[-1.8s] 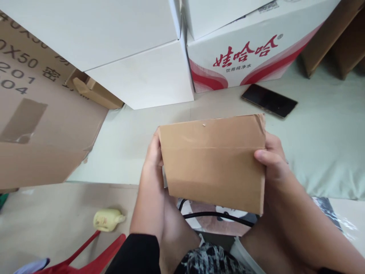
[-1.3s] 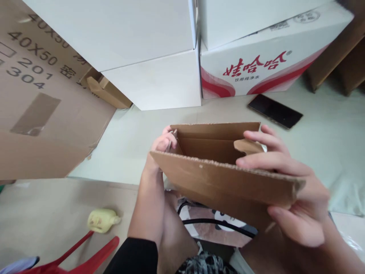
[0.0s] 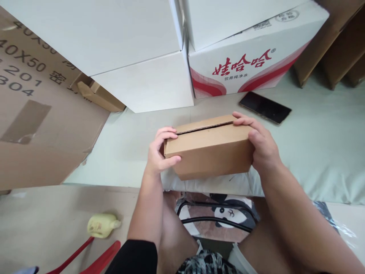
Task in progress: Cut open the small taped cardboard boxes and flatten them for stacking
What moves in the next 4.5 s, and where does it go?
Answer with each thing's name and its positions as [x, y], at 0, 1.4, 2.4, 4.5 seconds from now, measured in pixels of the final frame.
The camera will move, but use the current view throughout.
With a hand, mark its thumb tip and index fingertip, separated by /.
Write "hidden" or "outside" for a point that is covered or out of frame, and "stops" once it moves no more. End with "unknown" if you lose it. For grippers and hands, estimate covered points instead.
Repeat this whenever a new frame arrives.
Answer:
small taped cardboard box: [210, 148] [204, 145] [210, 144] [223, 144]
right hand: [246, 131]/[232, 126] [231, 138]/[232, 122] [264, 116]/[267, 107] unknown

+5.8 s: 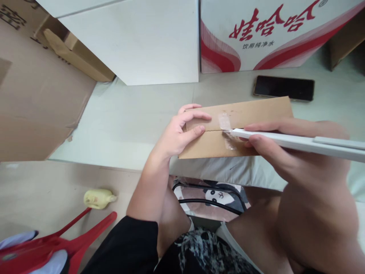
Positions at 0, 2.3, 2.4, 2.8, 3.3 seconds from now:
small taped cardboard box: [234, 129] [238, 126] [240, 127] [240, 131] [252, 117]
left hand: [211, 129]/[210, 121] [177, 109]/[199, 120] [178, 112]/[201, 122] [195, 146]/[205, 135] [163, 143]/[183, 120]
right hand: [246, 134]/[243, 134] [326, 108]/[273, 112] [323, 114]/[268, 117] [308, 118]/[259, 124] outside/[293, 122]

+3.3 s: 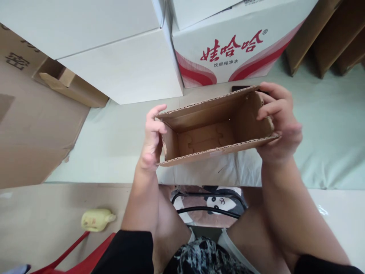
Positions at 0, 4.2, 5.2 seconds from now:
left hand: [141, 156]/[164, 133] [189, 110]/[183, 117] outside

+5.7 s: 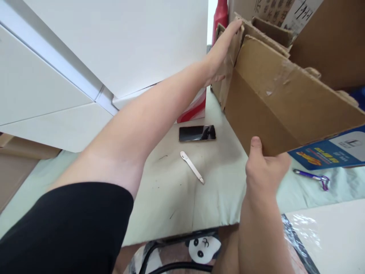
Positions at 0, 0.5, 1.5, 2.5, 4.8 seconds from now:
small taped cardboard box: [279, 99] [248, 94] [223, 80] [216, 84] [217, 93]
left hand: [242, 19]/[236, 30] [277, 137]/[291, 87] [243, 94]/[251, 69] [243, 58]/[245, 61] unknown
right hand: [254, 137]/[258, 132] [234, 139]/[233, 126] [227, 142]/[235, 130] [230, 140]/[235, 131] [204, 127]/[211, 115]

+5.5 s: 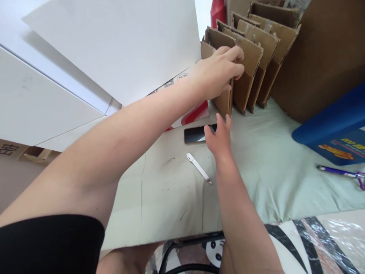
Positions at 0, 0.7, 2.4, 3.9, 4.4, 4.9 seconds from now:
small taped cardboard box: [218, 80] [216, 105] stops
small cardboard box with tabbed flaps: [40, 155] [40, 155] [40, 155] [40, 155] [37, 189] [86, 175]
large white box: [128, 46] [128, 46] [146, 48] hidden hidden [156, 75]
left hand: [221, 87]/[233, 85] [189, 130]/[201, 131] [149, 175]/[156, 172] [46, 226]/[56, 212] [38, 237]/[48, 219] outside
right hand: [206, 127]/[215, 115] [206, 127]/[210, 118] [208, 51]/[203, 48] [35, 208]/[28, 201] [35, 203]/[25, 198] [58, 206]/[55, 208]

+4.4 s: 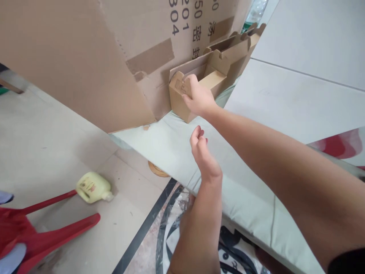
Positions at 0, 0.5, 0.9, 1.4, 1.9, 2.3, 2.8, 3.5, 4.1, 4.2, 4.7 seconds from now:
small cardboard box with tabbed flaps: [197, 88] [213, 110] [331, 200] outside outside outside outside [363, 214] outside outside [356, 216]
left hand: [196, 138]/[197, 127] [180, 141]/[175, 126] [246, 134]/[242, 128] outside outside outside outside outside outside outside [355, 185]/outside
right hand: [186, 98]/[183, 86] [254, 134]/[244, 131] outside outside outside outside outside outside outside outside outside

